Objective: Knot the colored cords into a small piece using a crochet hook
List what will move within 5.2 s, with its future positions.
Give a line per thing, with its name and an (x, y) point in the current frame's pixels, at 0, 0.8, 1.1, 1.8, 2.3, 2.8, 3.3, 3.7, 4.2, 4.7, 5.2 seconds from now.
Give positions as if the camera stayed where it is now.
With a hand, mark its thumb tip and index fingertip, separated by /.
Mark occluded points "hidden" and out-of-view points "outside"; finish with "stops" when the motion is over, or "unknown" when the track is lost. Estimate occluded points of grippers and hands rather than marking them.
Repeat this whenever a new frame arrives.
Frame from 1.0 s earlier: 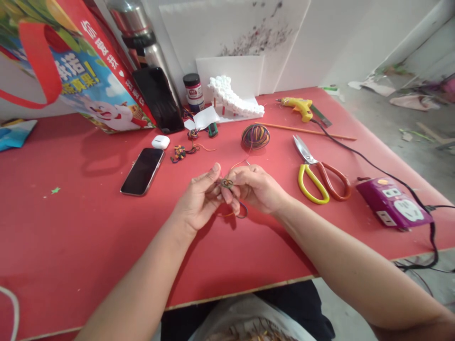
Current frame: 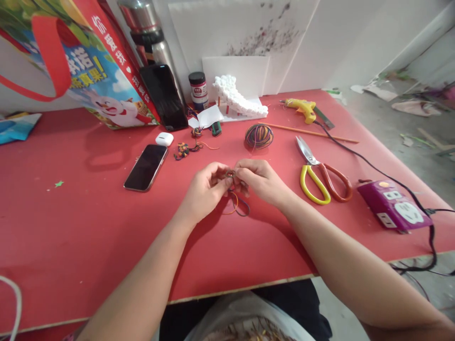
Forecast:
multicolored cord with small knotted piece: (232, 185) (231, 172) (232, 174) (230, 174) (231, 177) (231, 172) (229, 172) (230, 176) stops
left hand: (241, 177)/(234, 175) (230, 166)/(229, 169) (231, 169)/(232, 170) (236, 171)/(229, 176) (234, 174)/(226, 177) (229, 169)/(227, 178) (227, 171)/(228, 177) (228, 177)/(227, 184) (226, 178)/(224, 185) stops
right hand: (236, 174)/(240, 185) (238, 160)/(240, 165) (233, 164)/(239, 170) (231, 168)/(237, 170) (229, 176)/(235, 172) (231, 166)/(234, 171) (226, 168)/(233, 171) (227, 177)/(235, 177) stops

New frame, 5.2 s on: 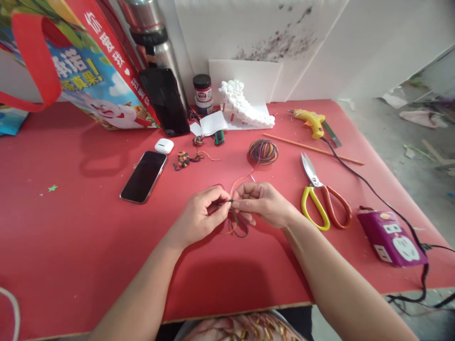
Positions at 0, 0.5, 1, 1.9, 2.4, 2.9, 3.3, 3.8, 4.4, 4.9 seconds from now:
left hand: (230, 203)/(225, 211) (227, 202)/(226, 212) (226, 205)/(225, 211) (236, 197)/(228, 207) (231, 191)/(227, 198) (235, 196)/(227, 201) (233, 196)/(227, 200) (234, 198)/(227, 203) (233, 203)/(226, 220) (230, 204)/(234, 223)
right hand: (230, 207)/(235, 205) (225, 206)/(236, 207) (229, 207)/(235, 207) (230, 203)/(234, 201) (229, 195)/(233, 196) (231, 201)/(228, 192) (229, 197)/(235, 209) (233, 204)/(234, 202) (228, 202)/(233, 212) (227, 201)/(235, 213)

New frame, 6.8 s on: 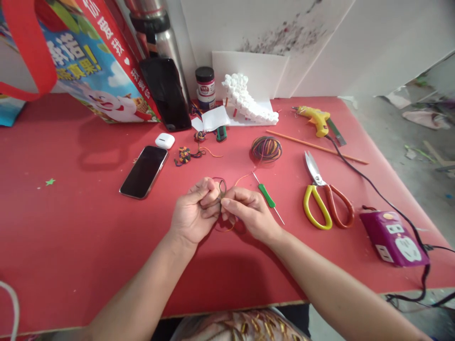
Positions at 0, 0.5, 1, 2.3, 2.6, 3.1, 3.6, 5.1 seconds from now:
multicolored cord with small knotted piece: (221, 202) (222, 202) (229, 205) (229, 203) (224, 198) (236, 182) (230, 185) (235, 197)
left hand: (217, 181)/(208, 192) (218, 182)/(208, 196) (229, 187)/(230, 200) (227, 187)/(223, 193) (219, 176)/(219, 182) (233, 186)/(229, 186) (230, 187)/(221, 185) (239, 196)/(229, 198)
right hand: (221, 199)/(228, 215) (222, 200)/(229, 216) (223, 207)/(228, 221) (228, 205)/(227, 219) (227, 199)/(223, 211) (237, 179)/(223, 183) (237, 182)/(230, 186) (243, 192)/(242, 192)

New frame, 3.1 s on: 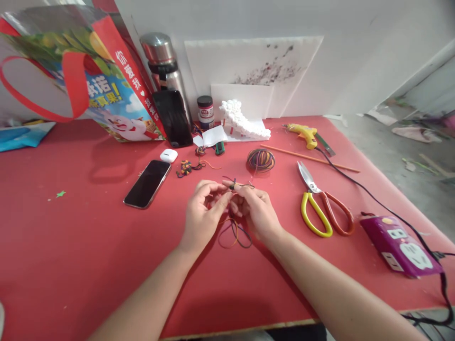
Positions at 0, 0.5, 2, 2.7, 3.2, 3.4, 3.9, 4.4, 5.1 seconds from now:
multicolored cord with small knotted piece: (232, 189) (227, 191) (232, 202) (233, 206) (235, 212) (235, 213) (235, 208) (233, 202) (232, 207)
left hand: (230, 192)/(227, 193) (226, 192)/(219, 191) (235, 200)/(226, 203) (239, 206)/(228, 206) (239, 214)/(230, 213) (238, 215)/(230, 214) (238, 208)/(230, 209) (234, 202)/(229, 203) (237, 206)/(231, 206)
right hand: (233, 185)/(221, 190) (233, 187)/(228, 192) (239, 197)/(239, 198) (233, 205)/(237, 206) (240, 216)/(237, 211) (241, 217)/(239, 212) (238, 207)/(241, 206) (232, 205)/(238, 206) (232, 210)/(236, 209)

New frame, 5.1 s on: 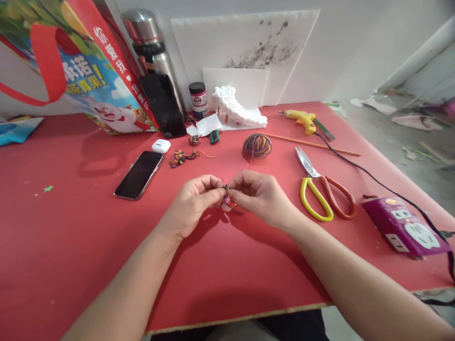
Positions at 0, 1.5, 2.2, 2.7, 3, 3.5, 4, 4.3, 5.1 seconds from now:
multicolored cord with small knotted piece: (225, 192) (219, 190) (219, 187) (211, 177) (195, 169) (178, 167) (222, 192) (220, 194) (238, 201)
left hand: (230, 191)/(224, 192) (222, 188)/(216, 182) (219, 189)/(215, 182) (206, 178)/(204, 172) (189, 167)/(184, 161) (174, 161)/(165, 154) (223, 188)/(220, 184) (223, 190)/(220, 186) (241, 204)/(233, 200)
right hand: (225, 195)/(229, 194) (237, 182)/(238, 186) (249, 169)/(243, 167) (251, 162)/(251, 162) (234, 189)/(234, 190) (247, 169)/(250, 177) (231, 196)/(224, 188) (237, 192)/(226, 180) (245, 166)/(244, 187)

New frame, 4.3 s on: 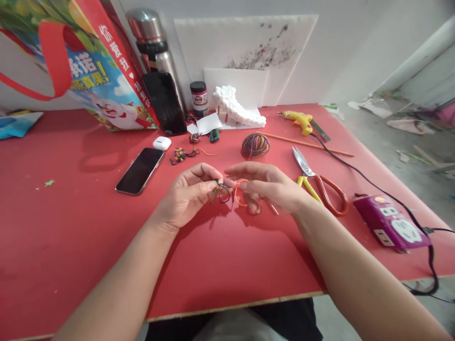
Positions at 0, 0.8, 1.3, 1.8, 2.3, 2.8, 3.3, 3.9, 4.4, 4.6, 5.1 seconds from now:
multicolored cord with small knotted piece: (220, 189) (236, 196) (239, 206) (241, 214) (243, 203) (245, 204) (243, 197) (225, 181) (223, 180) (218, 177) (219, 178)
green-handled crochet hook: (274, 208) (274, 208) (274, 208) (274, 208) (274, 208) (274, 208) (274, 208) (274, 208) (274, 208) (256, 185) (274, 183)
left hand: (222, 184)/(220, 181) (239, 199)/(232, 195) (246, 213)/(236, 211) (249, 224)/(240, 219) (249, 210)/(241, 199) (247, 204)/(242, 204) (244, 196)/(237, 201) (227, 179)/(218, 178) (218, 172)/(210, 171) (214, 172)/(204, 172) (217, 172)/(211, 166)
right hand: (236, 187)/(226, 177) (244, 162)/(242, 182) (235, 165)/(237, 185) (228, 173)/(240, 190) (239, 158)/(242, 175) (240, 161)/(240, 170) (224, 187)/(231, 194) (216, 198)/(222, 179) (261, 169)/(258, 172) (266, 191)/(267, 189) (282, 197)/(282, 201)

